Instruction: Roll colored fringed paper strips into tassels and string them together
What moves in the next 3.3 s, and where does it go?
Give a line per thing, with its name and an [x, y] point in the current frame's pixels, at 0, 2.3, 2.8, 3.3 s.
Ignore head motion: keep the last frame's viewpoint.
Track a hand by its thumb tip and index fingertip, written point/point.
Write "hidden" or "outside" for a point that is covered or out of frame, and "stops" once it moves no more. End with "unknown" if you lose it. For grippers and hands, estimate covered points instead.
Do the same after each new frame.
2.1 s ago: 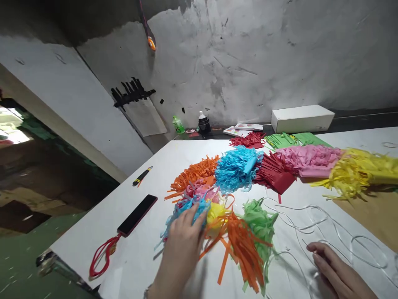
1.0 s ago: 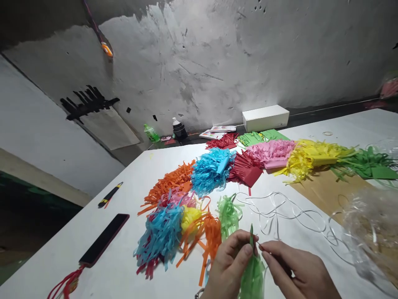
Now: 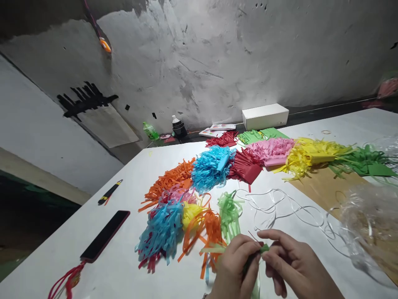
green paper tassel: [257, 262] [317, 228] stops
yellow paper tassel: [192, 215] [193, 216] [188, 211] [248, 274]
white string with needle: [286, 214] [269, 221] [271, 220] [279, 222]
left hand: [256, 256]/[267, 251] [204, 199]/[202, 194] [189, 193]/[189, 196] [247, 255]/[246, 248]
right hand: [264, 245]/[256, 238] [252, 251]/[244, 245] [254, 244]/[244, 239] [258, 264]/[246, 257]

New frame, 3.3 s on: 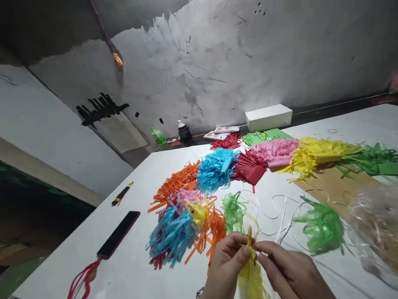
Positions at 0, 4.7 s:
yellow paper tassel: [251, 270] [325, 246]
pink paper tassel: [188, 198] [179, 185]
blue paper tassel: [172, 230] [166, 215]
left hand: [249, 250]/[249, 245] [174, 172]/[174, 173]
right hand: [259, 259]/[249, 254] [264, 249]/[256, 246]

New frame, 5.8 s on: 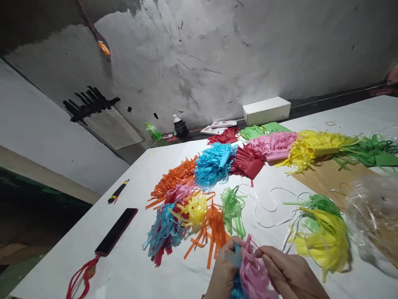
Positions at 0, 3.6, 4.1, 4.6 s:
pink paper tassel: [254, 272] hidden [303, 210] [303, 210]
blue paper tassel: [237, 274] [162, 221] [131, 231] [222, 279]
red paper tassel: [162, 248] [169, 230] [146, 204] [238, 264]
white string with needle: [277, 214] hidden hidden [260, 208]
left hand: [248, 247]/[243, 250] [169, 190]/[167, 188] [126, 206]/[134, 195] [227, 262]/[232, 259]

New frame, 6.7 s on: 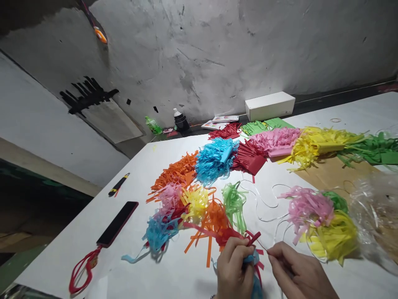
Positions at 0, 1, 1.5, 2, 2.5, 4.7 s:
blue paper tassel: [252, 272] [258, 286] [250, 271] [233, 263] [233, 263] [247, 267]
red paper tassel: [239, 241] [241, 245] [247, 244] [281, 202] [310, 167] [310, 167]
white string with needle: [274, 212] [274, 210] [277, 210] [264, 215] [267, 209] [262, 206]
left hand: [243, 257]/[254, 253] [260, 270]/[270, 267] [246, 261]/[256, 254] [232, 241]/[240, 247] [255, 258]/[243, 220] [267, 265]/[273, 265]
right hand: [268, 255]/[270, 269] [263, 251]/[256, 250] [268, 267]/[258, 269] unknown

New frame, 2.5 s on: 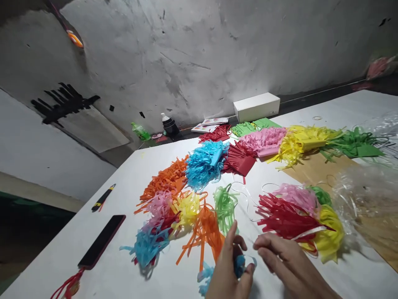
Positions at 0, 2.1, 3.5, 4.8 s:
blue paper tassel: [224, 272] [238, 275] [294, 183] [294, 183]
orange paper tassel: [206, 228] [206, 228] [206, 228] [215, 247]
left hand: [246, 264]/[233, 226] [257, 270]/[263, 269] [226, 256]/[237, 260] [217, 269]/[228, 259]
right hand: [260, 246]/[256, 254] [262, 262]/[256, 260] [249, 263]/[234, 257] [249, 237]/[240, 232]

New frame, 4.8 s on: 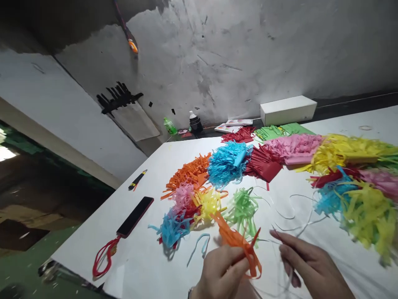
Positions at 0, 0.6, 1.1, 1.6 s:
orange paper tassel: [241, 245] [276, 296] stops
left hand: [243, 268]/[256, 261] [277, 274]/[280, 274] [276, 268]/[276, 269] [278, 272]/[281, 270]
right hand: [279, 245]/[265, 238] [294, 265]/[280, 257] unknown

